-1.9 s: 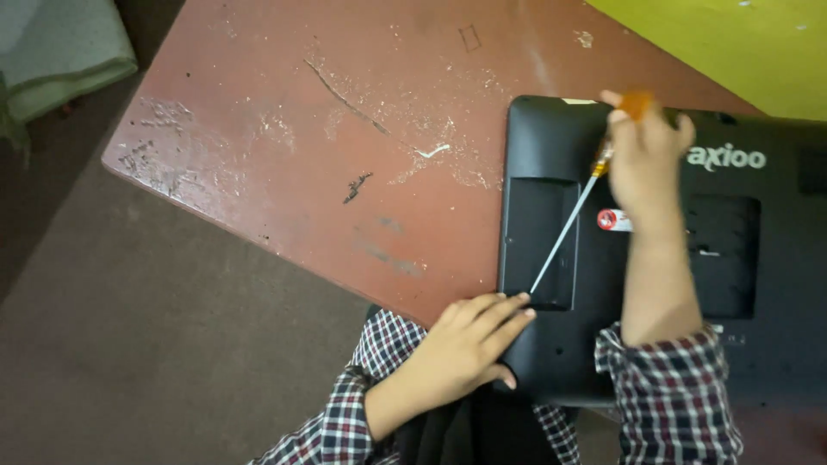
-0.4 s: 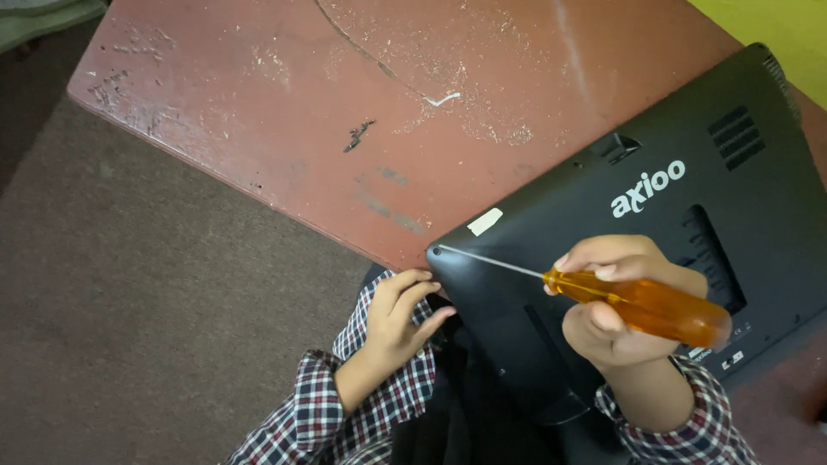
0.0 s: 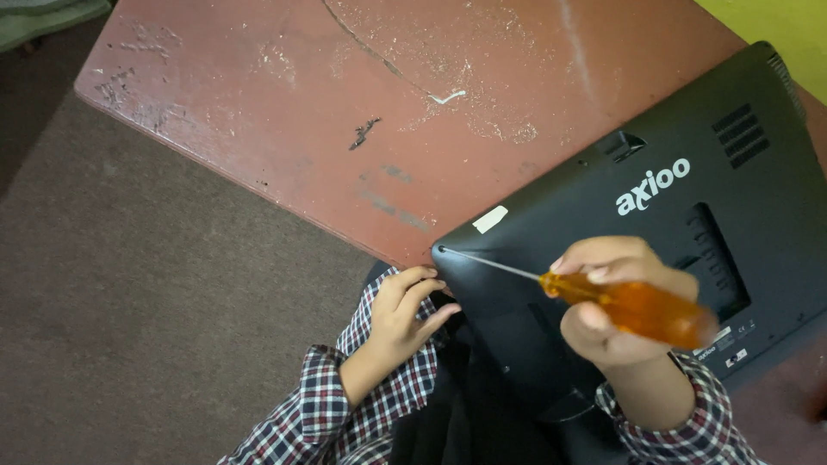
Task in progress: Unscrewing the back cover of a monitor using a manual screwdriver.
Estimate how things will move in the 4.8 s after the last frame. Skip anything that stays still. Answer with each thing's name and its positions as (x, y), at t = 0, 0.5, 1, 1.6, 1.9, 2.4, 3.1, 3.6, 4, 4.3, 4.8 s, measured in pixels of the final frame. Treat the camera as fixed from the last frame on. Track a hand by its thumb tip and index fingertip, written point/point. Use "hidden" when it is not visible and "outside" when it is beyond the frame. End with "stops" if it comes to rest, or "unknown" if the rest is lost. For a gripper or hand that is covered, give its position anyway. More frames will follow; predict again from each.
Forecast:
orange-handled screwdriver: (569, 287) (518, 266) (502, 281) (514, 291) (525, 305) (514, 285) (527, 300) (534, 290) (539, 281) stops
left hand: (460, 308)/(440, 282) (450, 301)/(436, 281) (449, 254)/(457, 255) (449, 259)/(460, 246) (462, 264)/(450, 256) (453, 252)/(450, 253) (312, 221)/(269, 190) (323, 226)/(297, 189) stops
right hand: (585, 309)/(589, 275) (485, 282)/(521, 267) (536, 326)/(485, 226) (568, 353)/(549, 255) (581, 385)/(561, 274) (562, 370)/(547, 256) (532, 368)/(592, 318) (590, 299)/(593, 322) (620, 316)/(594, 298) (586, 326)/(606, 285) (632, 287)/(605, 247)

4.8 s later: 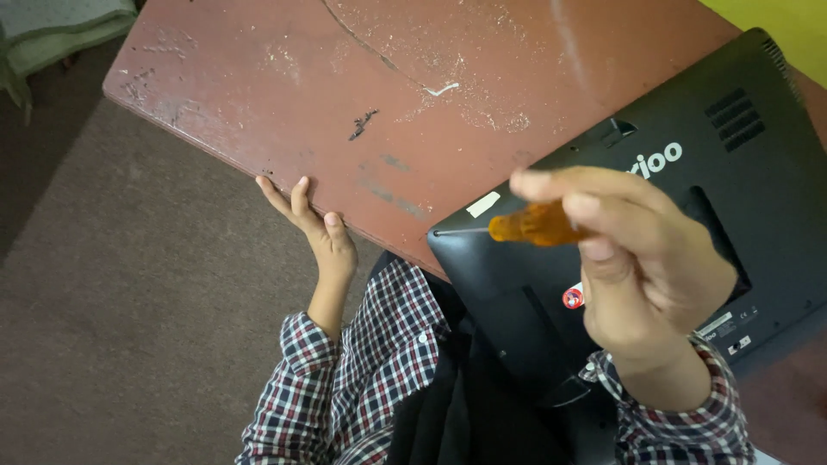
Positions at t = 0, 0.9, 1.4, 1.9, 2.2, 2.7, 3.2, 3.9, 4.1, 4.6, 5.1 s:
black Axioo monitor: (669, 229) (669, 229) (669, 229) (669, 229) (669, 229) (669, 229) (669, 229) (682, 247) (684, 253) (663, 263) (670, 227)
orange-handled screwdriver: (512, 229) (486, 235) (475, 227) (540, 193) (546, 185) (616, 89) (603, 94) (770, 262) (737, 267) (686, 239) (696, 130)
tiny dark screw: hidden hidden hidden hidden (426, 217) hidden hidden hidden hidden (367, 149) (367, 149)
left hand: (330, 211)/(304, 177) (452, 229)/(454, 231) (462, 238)/(447, 225) (406, 231)/(404, 219) (427, 226)/(424, 215) (370, 161)/(358, 173) (360, 145)/(349, 155) (506, 273)/(500, 186) (499, 291)/(492, 208) (469, 357)/(446, 286) (509, 443)/(532, 416)
right hand: (595, 236)/(570, 200) (552, 271)/(551, 208) (488, 250)/(528, 200) (568, 196)/(616, 143) (592, 179)/(649, 130) (693, 67)/(740, 33) (676, 70)/(669, 65) outside/(822, 193) (823, 228)/(798, 199) (750, 177)/(722, 136) (763, 52)/(695, 68)

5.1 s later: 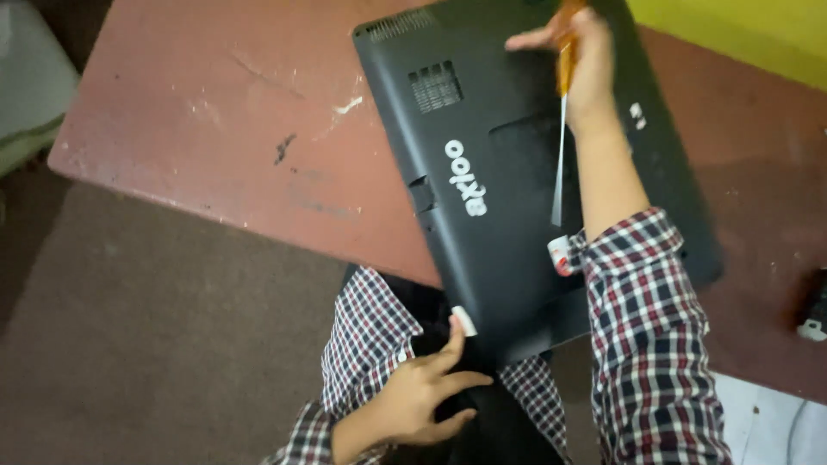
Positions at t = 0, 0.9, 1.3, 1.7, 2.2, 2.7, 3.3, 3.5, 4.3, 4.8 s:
black Axioo monitor: (536, 168) (541, 159) (538, 153) (543, 158) stops
orange-handled screwdriver: (565, 90) (494, 212) (486, 207) (491, 228) (499, 245) (503, 240) (478, 235) (501, 245) (512, 238) (510, 245)
left hand: (471, 410)/(488, 379) (461, 370)/(476, 361) (453, 377)/(468, 368) (455, 397)/(467, 382) (467, 399)/(479, 382) (470, 393)/(482, 375) (453, 235)/(465, 241) (487, 247)/(460, 244) (480, 243)/(481, 232) (480, 249)/(475, 232)
right hand: (587, 14)/(547, 40) (542, 250)/(543, 196) (505, 211)/(517, 171) (528, 236)/(498, 217) (561, 254)/(539, 236) (588, 252)/(543, 250) (532, 258)/(495, 223) (497, 255)/(502, 198) (508, 247)/(524, 170) (492, 255)/(483, 204)

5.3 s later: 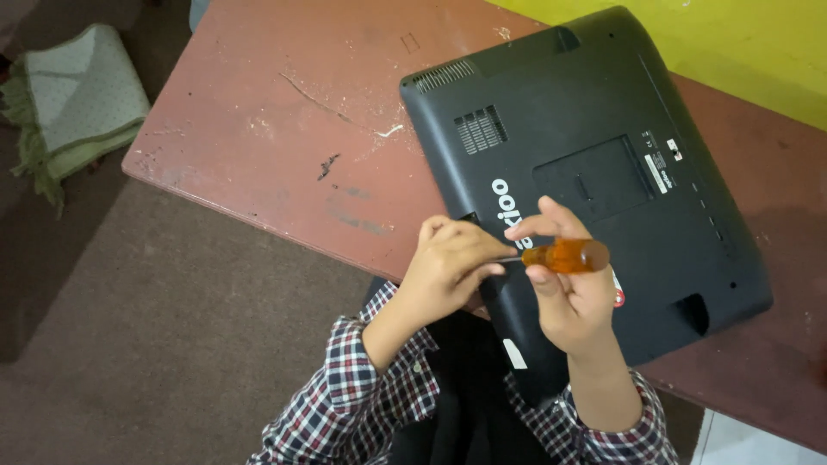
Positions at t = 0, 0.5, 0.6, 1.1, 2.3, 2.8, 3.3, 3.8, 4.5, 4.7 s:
orange-handled screwdriver: (535, 258) (532, 269) (542, 277) (541, 275) (596, 288) (635, 257) (633, 259) (609, 250) (613, 251) (616, 253)
tiny dark screw: hidden hidden hidden hidden (488, 251) (474, 263) (395, 224) (328, 192) (332, 183) (330, 179)
left hand: (508, 271)/(507, 255) (503, 273)/(492, 262) (506, 274)/(499, 264) (507, 269)/(496, 265) (407, 257)/(422, 256) (474, 263)/(470, 255) (317, 197)/(307, 199) (331, 196)/(318, 194) (334, 185)/(326, 191) (331, 181)/(322, 191)
right hand: (535, 263)/(543, 205) (498, 277)/(500, 254) (502, 275)/(493, 262) (516, 273)/(490, 243) (542, 268)/(523, 267) (578, 252)/(565, 256) (579, 251)/(582, 248) (562, 242)/(562, 239) stops

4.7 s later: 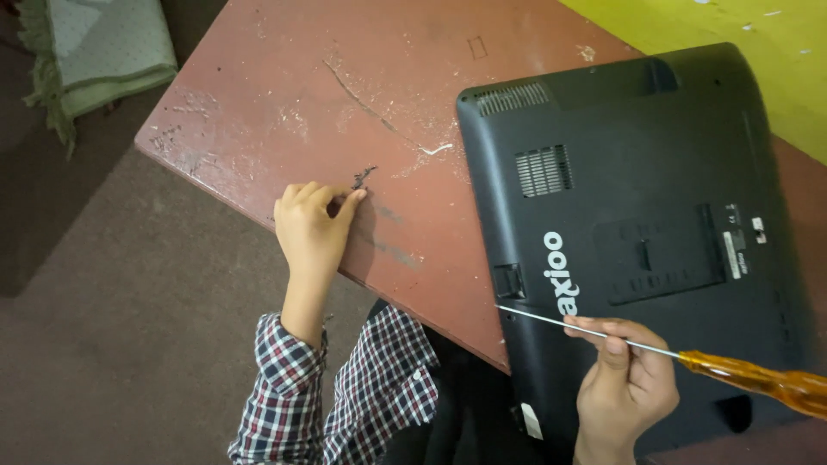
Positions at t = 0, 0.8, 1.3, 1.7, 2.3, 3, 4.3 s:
black Axioo monitor: (637, 258) (645, 273) (600, 256) (601, 289) (636, 283) (629, 270) (609, 276)
orange-handled screwdriver: (678, 357) outside outside outside outside outside (813, 323)
left hand: (361, 192)/(349, 201) (544, 411)/(566, 387) outside/(602, 448) outside/(534, 446) (455, 389)/(475, 345) (462, 348)/(468, 310) (528, 418)/(511, 360)
right hand: (614, 332)/(608, 323) outside/(797, 460) outside outside/(780, 433) outside outside/(716, 449) (821, 315)/outside

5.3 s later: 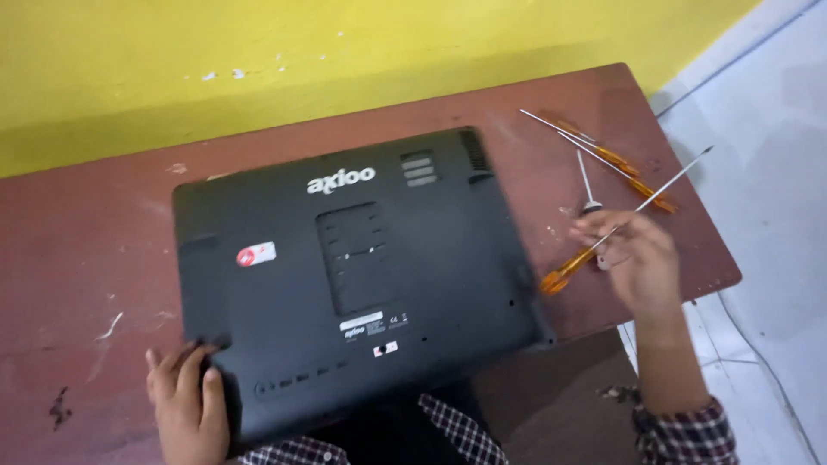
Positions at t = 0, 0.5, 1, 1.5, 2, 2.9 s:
black Axioo monitor: (358, 265) (361, 273) (359, 276) (367, 343) (374, 343) (385, 371)
orange-handled screwdriver: (618, 227) (553, 199) (556, 238) stops
left hand: (210, 372)/(212, 349) (227, 394)/(213, 355) (280, 449)/(232, 385) outside outside outside
right hand: (610, 232)/(596, 234) (544, 205)/(534, 189) (497, 370)/(510, 297) (522, 422)/(534, 391) (559, 363)/(548, 373) (561, 379)/(542, 373)

